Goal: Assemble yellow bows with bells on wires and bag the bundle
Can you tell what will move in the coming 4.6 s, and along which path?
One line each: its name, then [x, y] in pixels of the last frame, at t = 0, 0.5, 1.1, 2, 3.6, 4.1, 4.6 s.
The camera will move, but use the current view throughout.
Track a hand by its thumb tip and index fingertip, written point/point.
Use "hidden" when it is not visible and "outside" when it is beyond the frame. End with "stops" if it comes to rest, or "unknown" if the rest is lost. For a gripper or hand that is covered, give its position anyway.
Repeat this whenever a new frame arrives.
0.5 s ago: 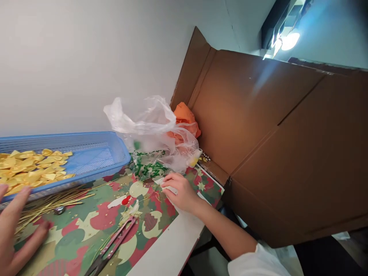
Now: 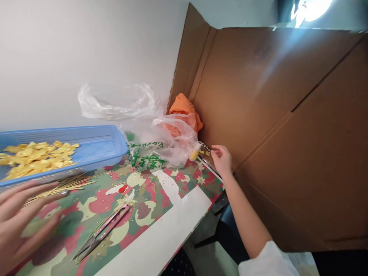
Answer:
pink thread snips: [103, 232] [103, 232] [98, 238] [161, 208] [174, 185] stops
thin gold string: [117, 209] [117, 209] [117, 209] [117, 209] [81, 184] hidden [64, 251]
right hand: [213, 151]/[211, 148] [231, 161]/[230, 161] [124, 211]/[118, 211] [166, 202]/[165, 208] [133, 158]/[135, 165] [67, 245]/[61, 261] [133, 199]/[131, 206]

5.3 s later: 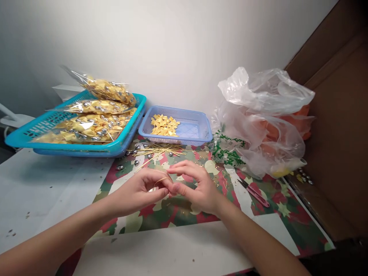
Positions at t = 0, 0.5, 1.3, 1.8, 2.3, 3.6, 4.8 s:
thin gold string: [164, 182] [176, 179] [176, 181] [176, 171] [171, 168] [182, 177] [181, 177]
left hand: [173, 188]/[172, 200] [174, 174]/[170, 195] [169, 166]/[177, 183] unknown
right hand: [171, 185]/[166, 175] [182, 171]/[179, 170] [178, 176]/[176, 179] [199, 159]/[195, 160] [193, 166]/[189, 165] [185, 175]/[181, 178] [182, 180]/[186, 182]

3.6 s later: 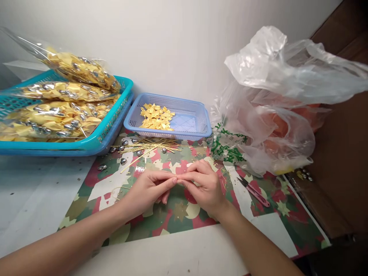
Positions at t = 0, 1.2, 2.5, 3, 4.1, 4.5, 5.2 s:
thin gold string: [176, 179] [175, 180] [172, 187] [175, 184] [176, 179] [174, 181] [170, 185]
left hand: [180, 179]/[182, 191] [176, 179]/[174, 190] [169, 188]/[158, 193] [173, 184]/[162, 191] [175, 176]/[171, 181] [174, 178]/[168, 178] [173, 181]/[165, 179]
right hand: [180, 178]/[175, 181] [176, 183]/[181, 186] [176, 182]/[181, 190] [179, 180]/[180, 186] [185, 173]/[187, 178] [181, 195]/[180, 179] [170, 191]/[170, 188]

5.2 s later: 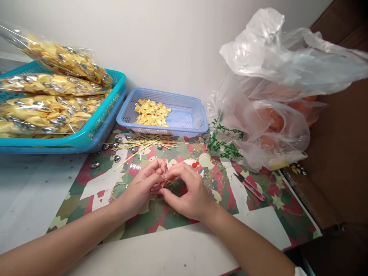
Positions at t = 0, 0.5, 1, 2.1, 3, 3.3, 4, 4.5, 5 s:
thin gold string: [166, 182] [165, 181] [164, 183] [166, 179] [169, 179] [170, 180] [170, 178] [168, 176] [168, 174]
left hand: [169, 177]/[160, 175] [164, 176]/[159, 173] [166, 174]/[161, 175] [167, 177]/[162, 175] [168, 175]/[164, 174] [166, 175]/[162, 172] [165, 171]/[159, 169] [163, 170]/[156, 167] [159, 169]/[154, 167]
right hand: [166, 188]/[165, 185] [174, 186]/[169, 185] [173, 186]/[174, 181] [168, 184]/[169, 181] [170, 181]/[178, 175] [174, 182]/[181, 177] [179, 183]/[184, 179] stops

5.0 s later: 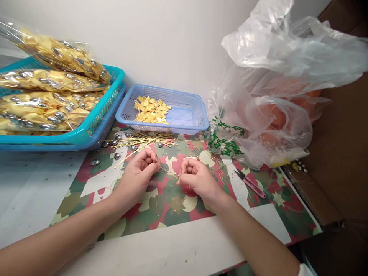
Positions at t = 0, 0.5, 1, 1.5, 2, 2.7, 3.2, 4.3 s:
thin gold string: [168, 172] [175, 174] [172, 172] [155, 168] [156, 167] [173, 168] stops
left hand: [159, 166]/[154, 164] [173, 175]/[166, 187] [170, 168]/[157, 184] [184, 185]/[185, 187] [185, 177]/[184, 180] [174, 168]/[178, 171] [171, 163]/[160, 179] [169, 159]/[154, 173]
right hand: [180, 180]/[187, 175] [182, 177]/[188, 173] [183, 177]/[189, 173] [182, 166]/[191, 166] [178, 169]/[187, 167] [176, 171]/[186, 169] [177, 173]/[185, 168] [179, 174]/[187, 170]

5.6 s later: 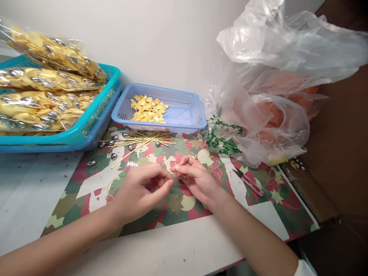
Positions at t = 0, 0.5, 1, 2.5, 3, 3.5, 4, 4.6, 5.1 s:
pink thread snips: [248, 182] [248, 182] [248, 182] [248, 182] [248, 182] [249, 182] [239, 189] [194, 208] [195, 206]
thin gold string: [169, 169] [154, 166] [153, 167] [144, 172] [148, 172] [143, 174] [138, 175] stops
left hand: [173, 179]/[171, 183] [180, 175]/[171, 186] [179, 175]/[171, 183] [172, 194]/[186, 173] [179, 204]/[186, 214] [180, 179]/[172, 189] [186, 180]/[178, 190] [187, 184]/[180, 196] [185, 184]/[181, 197]
right hand: [175, 168]/[183, 167] [174, 168]/[181, 168] [173, 170]/[181, 168] [172, 195]/[175, 175] [184, 218]/[189, 192] [248, 183]/[249, 180] [245, 190]/[239, 199] [199, 203]/[186, 208] [197, 200]/[185, 205]

